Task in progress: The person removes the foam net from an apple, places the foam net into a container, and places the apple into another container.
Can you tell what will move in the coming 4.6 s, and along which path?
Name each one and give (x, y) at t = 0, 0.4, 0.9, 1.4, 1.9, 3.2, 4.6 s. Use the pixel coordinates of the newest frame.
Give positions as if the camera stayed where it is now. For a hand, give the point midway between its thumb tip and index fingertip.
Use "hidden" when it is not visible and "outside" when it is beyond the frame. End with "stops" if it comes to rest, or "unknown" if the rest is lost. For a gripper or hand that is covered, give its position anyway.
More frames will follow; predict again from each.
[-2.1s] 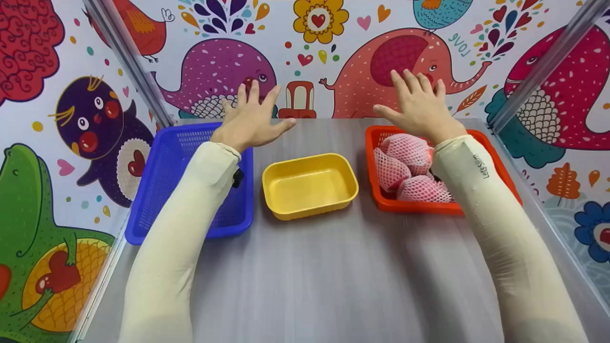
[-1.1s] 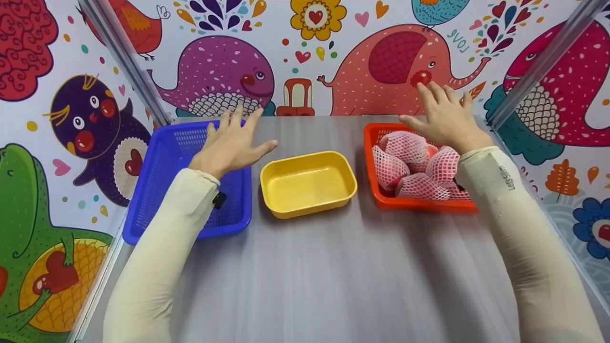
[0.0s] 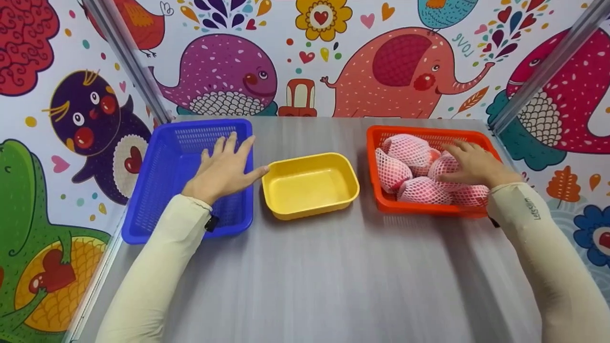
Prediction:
red apple: (445, 171) (446, 172) (449, 163) (443, 158) (427, 162) (336, 231) (327, 239)
white foam net: (444, 170) (445, 172) (447, 164) (441, 158) (425, 163) (334, 231) (326, 241)
right hand: (436, 167) (442, 178) (448, 173) (442, 166) (426, 171) (333, 236) (325, 247)

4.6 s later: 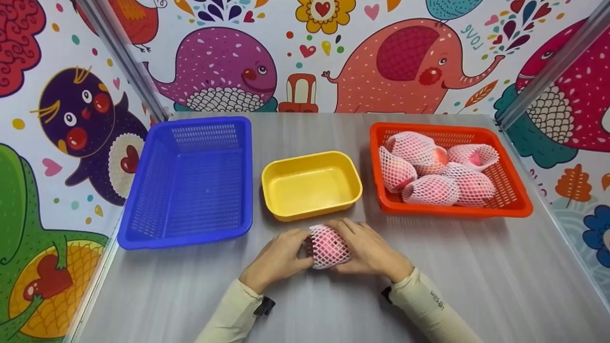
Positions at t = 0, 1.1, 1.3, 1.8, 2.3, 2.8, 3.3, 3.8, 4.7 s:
red apple: (329, 246) (317, 246) (316, 245) (304, 246) (301, 254) (299, 258) (303, 260) (303, 260) (261, 194)
white foam net: (328, 246) (329, 247) (331, 248) (348, 242) (331, 204) (323, 188) (327, 195) stops
left hand: (314, 252) (319, 254) (318, 250) (309, 251) (305, 258) (304, 261) (307, 263) (308, 264) (266, 201)
right hand: (327, 250) (343, 250) (348, 250) (368, 244) (356, 204) (341, 188) (347, 195) (357, 223) (362, 238)

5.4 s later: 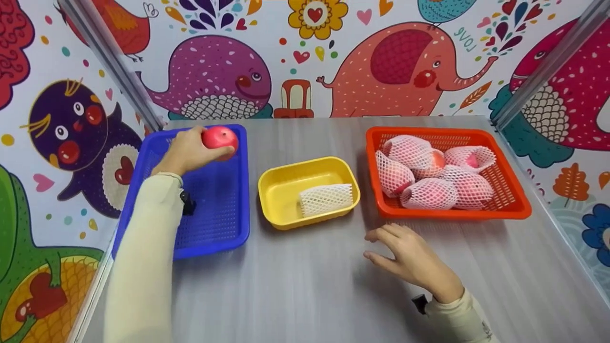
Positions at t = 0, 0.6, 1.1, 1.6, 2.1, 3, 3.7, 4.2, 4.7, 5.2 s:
red apple: (220, 141) (225, 152) (228, 157) (225, 160) stops
left hand: (222, 145) (225, 162) (227, 165) (222, 159) (245, 191) (283, 250) (286, 255) (281, 257) stops
right hand: (366, 252) (367, 258) (364, 258) (361, 260) (359, 262) (365, 261) (410, 170) (408, 153) (403, 156) (410, 148)

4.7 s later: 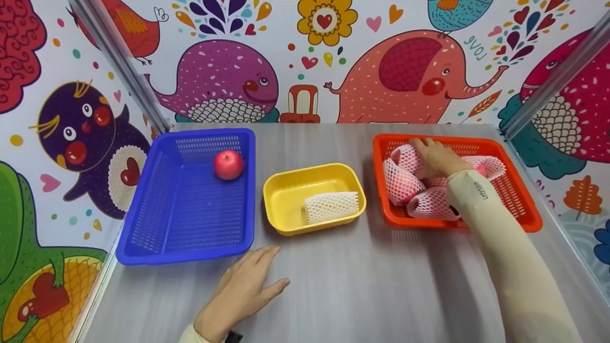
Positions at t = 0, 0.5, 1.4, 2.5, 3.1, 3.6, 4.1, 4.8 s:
pinkish red apple: (411, 158) (415, 150) (400, 184) (339, 277) (337, 273) (342, 266) (338, 267) (325, 268)
white foam net: (407, 158) (412, 150) (396, 184) (336, 277) (334, 273) (339, 266) (336, 266) (328, 269)
left hand: (283, 268) (285, 268) (288, 271) (293, 276) (295, 277) (301, 277) (319, 272) (317, 275)
right hand: (410, 165) (418, 157) (397, 191) (338, 278) (338, 277) (342, 271) (338, 270) (332, 274)

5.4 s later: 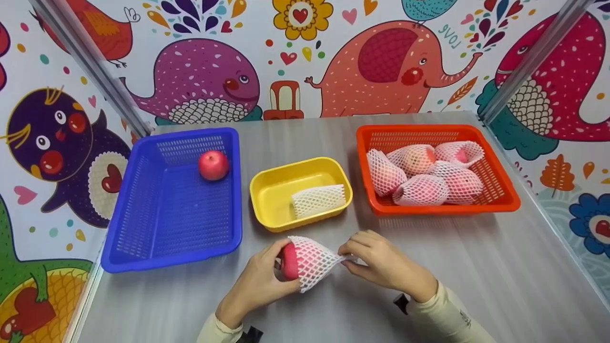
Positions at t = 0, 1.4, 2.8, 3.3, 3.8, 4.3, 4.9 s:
pinkish red apple: (302, 262) (267, 267) (276, 275) (279, 274) (277, 268) (219, 205) (180, 161)
white foam net: (315, 262) (344, 228) (319, 172) stops
left hand: (298, 266) (273, 269) (282, 278) (285, 276) (282, 271) (226, 210) (179, 166)
right hand: (341, 264) (372, 221) (343, 183) (357, 216) (362, 235) (364, 242) (370, 248)

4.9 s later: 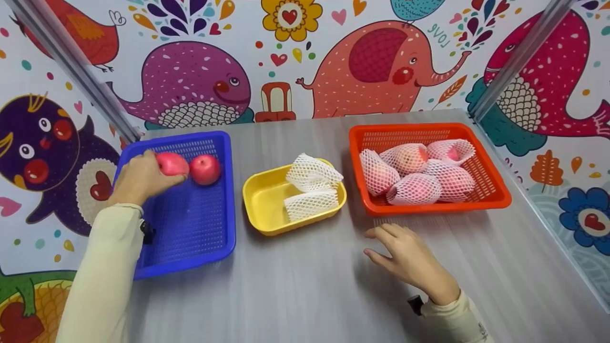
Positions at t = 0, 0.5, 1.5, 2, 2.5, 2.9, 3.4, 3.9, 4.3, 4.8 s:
pinkish red apple: (171, 167) (174, 173) (175, 177) stops
left hand: (170, 171) (171, 176) (183, 186) (199, 211) (238, 250) (244, 263) (246, 262) (250, 265) (252, 268) (256, 267)
right hand: (365, 249) (368, 251) (362, 254) (361, 255) (359, 257) (357, 257) (367, 245) (388, 195) (381, 177) (376, 178)

